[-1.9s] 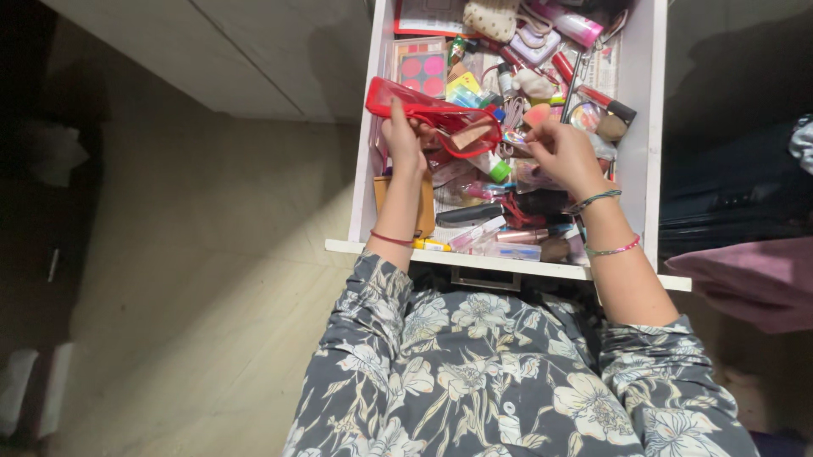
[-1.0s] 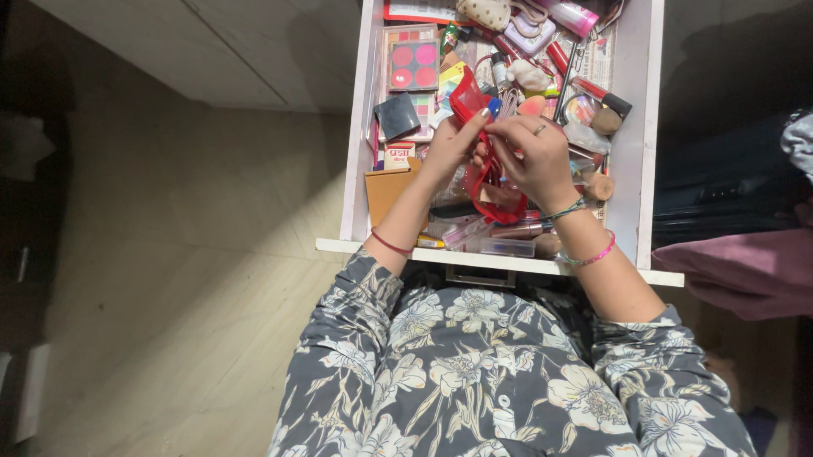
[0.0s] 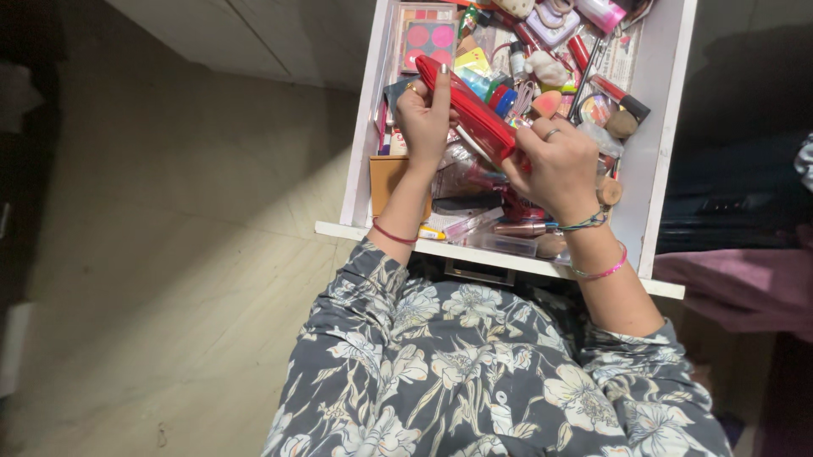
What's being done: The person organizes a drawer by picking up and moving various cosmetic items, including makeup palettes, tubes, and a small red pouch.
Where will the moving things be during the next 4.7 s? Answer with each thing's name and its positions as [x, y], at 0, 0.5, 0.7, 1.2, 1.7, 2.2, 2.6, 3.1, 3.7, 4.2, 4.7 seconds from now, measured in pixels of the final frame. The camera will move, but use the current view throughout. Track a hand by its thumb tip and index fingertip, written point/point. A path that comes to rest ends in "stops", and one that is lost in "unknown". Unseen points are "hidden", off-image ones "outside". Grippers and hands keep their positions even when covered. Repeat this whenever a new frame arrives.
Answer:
red transparent zip pouch: [467, 109] [428, 95] [445, 88] [474, 138] [490, 143] [493, 144] [493, 149] [497, 137] [469, 133] [470, 135] [487, 130]
left hand: [439, 73]/[443, 101] [405, 66]/[421, 92] [410, 69]/[418, 88] [477, 127]/[484, 102] [492, 135]/[499, 121] [503, 136]/[501, 124] [502, 131]/[498, 122] [482, 119]/[482, 107] [515, 144]/[511, 129] [520, 138]/[519, 130] [514, 116]/[513, 112]
right hand: [509, 156]/[527, 154] [487, 154]/[490, 129] [488, 146]/[498, 116] [503, 137]/[504, 131] [521, 134]/[518, 125] [522, 131]/[527, 121] [534, 131]/[539, 124] [552, 124]/[558, 117] [527, 135]/[526, 121] [528, 141]/[537, 126] [546, 126]/[556, 112]

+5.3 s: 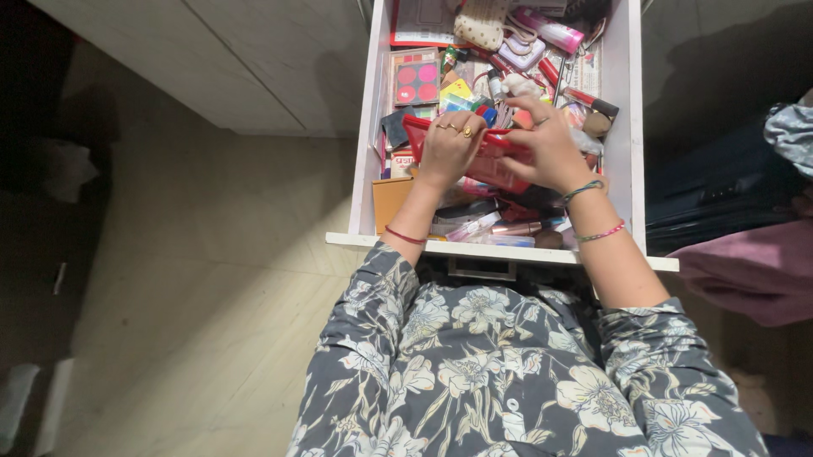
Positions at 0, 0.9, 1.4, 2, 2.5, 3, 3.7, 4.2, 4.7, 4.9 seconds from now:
red transparent zip pouch: [473, 154] [462, 144] [463, 140] [480, 134] [492, 131] [498, 136] [488, 142] [485, 146] [486, 134] [480, 145]
right hand: [506, 164]/[509, 144] [488, 169]/[498, 162] [484, 166]/[494, 156] [498, 139]/[500, 130] [513, 127]/[511, 123] [513, 137]/[514, 121] [505, 132]/[505, 124] [496, 135]/[500, 129] [507, 125]/[510, 118] [489, 136]/[491, 126]

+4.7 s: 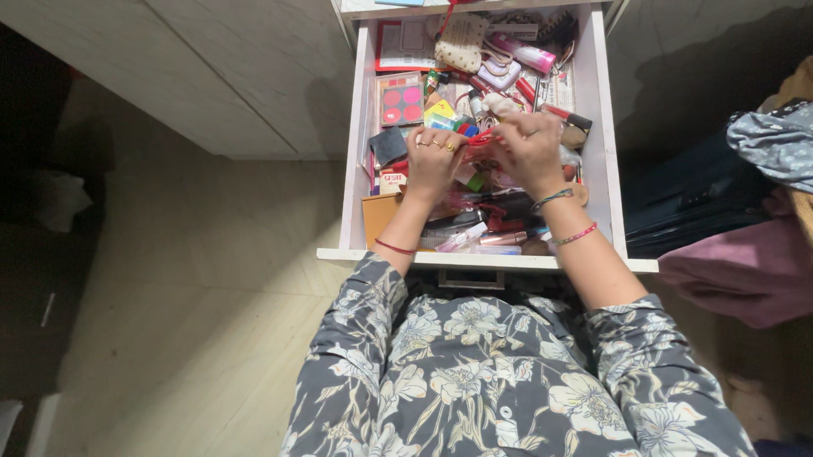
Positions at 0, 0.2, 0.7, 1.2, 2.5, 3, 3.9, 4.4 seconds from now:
left hand: [465, 147]/[463, 142] [473, 151]/[469, 145] [473, 148]/[471, 144] [473, 150]/[473, 145] [471, 152]/[469, 148] [471, 153]/[467, 149] [478, 148]/[475, 145] [482, 156]/[480, 145]
right hand: [495, 143]/[498, 136] [479, 153]/[480, 144] [483, 147]/[488, 141] [491, 145]/[495, 141] [487, 153]/[489, 144] [484, 150]/[491, 145] [498, 141]/[506, 136] [492, 154]/[495, 142]

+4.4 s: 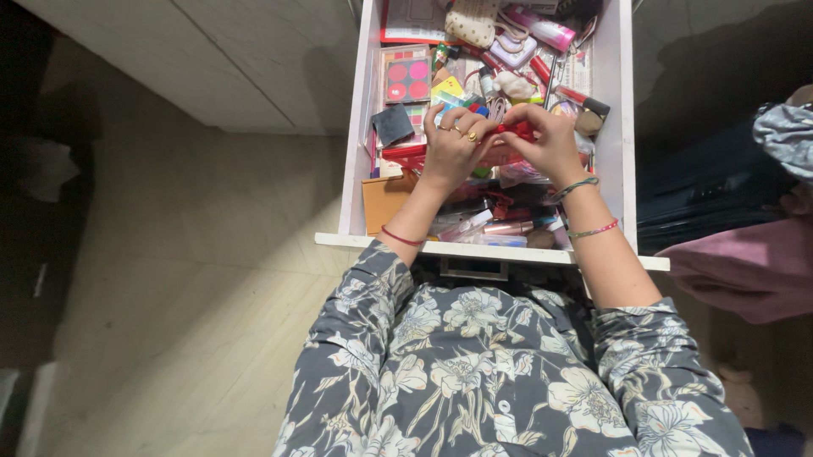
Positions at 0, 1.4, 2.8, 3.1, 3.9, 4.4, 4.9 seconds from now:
red transparent zip pouch: [486, 150] [487, 155] [515, 137] [523, 129] [534, 87] hidden hidden
left hand: [495, 136]/[493, 125] [498, 141]/[494, 136] [480, 137]/[478, 130] [458, 123]/[456, 118] [454, 108]/[437, 82] [475, 118]/[472, 89] [474, 121]/[471, 94]
right hand: [505, 135]/[509, 122] [510, 141]/[513, 133] [554, 127]/[548, 113] [588, 110]/[580, 107] [585, 80]/[577, 63] [607, 3]/outside unknown

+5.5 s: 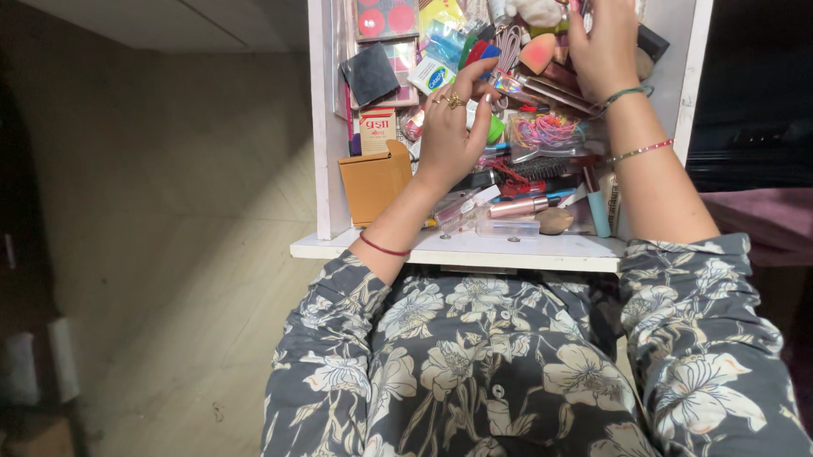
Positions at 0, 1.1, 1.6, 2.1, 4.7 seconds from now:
bunch of slim rose-gold cosmetic tubes: [551, 91] [551, 91] [567, 73] [541, 59] hidden
left hand: [486, 100]/[489, 63] [452, 65]/[459, 60] [456, 70]/[459, 66] [478, 72]/[473, 44] [498, 95]/[508, 41]
right hand: [577, 24]/[580, 10] [589, 63]/[587, 52] [586, 81]/[593, 70] [574, 71]/[574, 60] outside

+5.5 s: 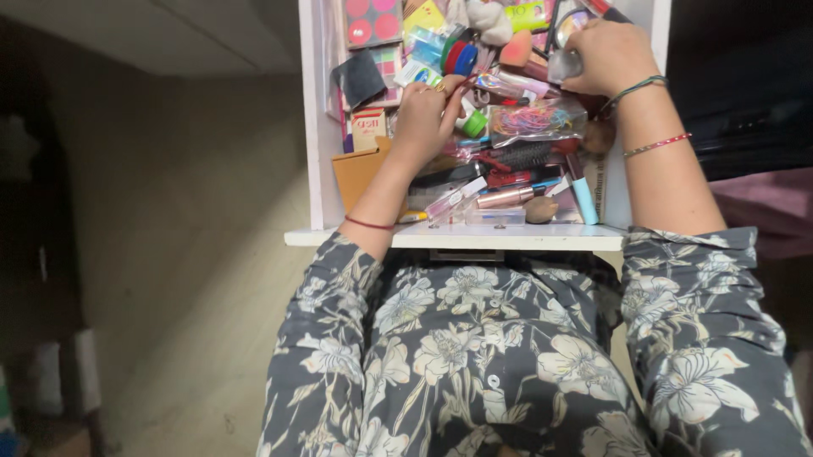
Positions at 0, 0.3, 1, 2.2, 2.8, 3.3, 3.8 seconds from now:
small clear plastic box: [567, 66] [545, 51] [454, 96] [456, 98] [450, 108] [447, 111] [444, 111]
left hand: [461, 95]/[467, 83] [449, 97]/[447, 60] [465, 104]/[443, 50] [466, 104]/[445, 52] [463, 108]/[445, 55] stops
right hand: [569, 85]/[572, 51] [550, 64]/[553, 18] [486, 95]/[502, 36] [489, 98]/[487, 52] [494, 103]/[486, 56] [495, 104]/[487, 60] [493, 97]/[489, 54]

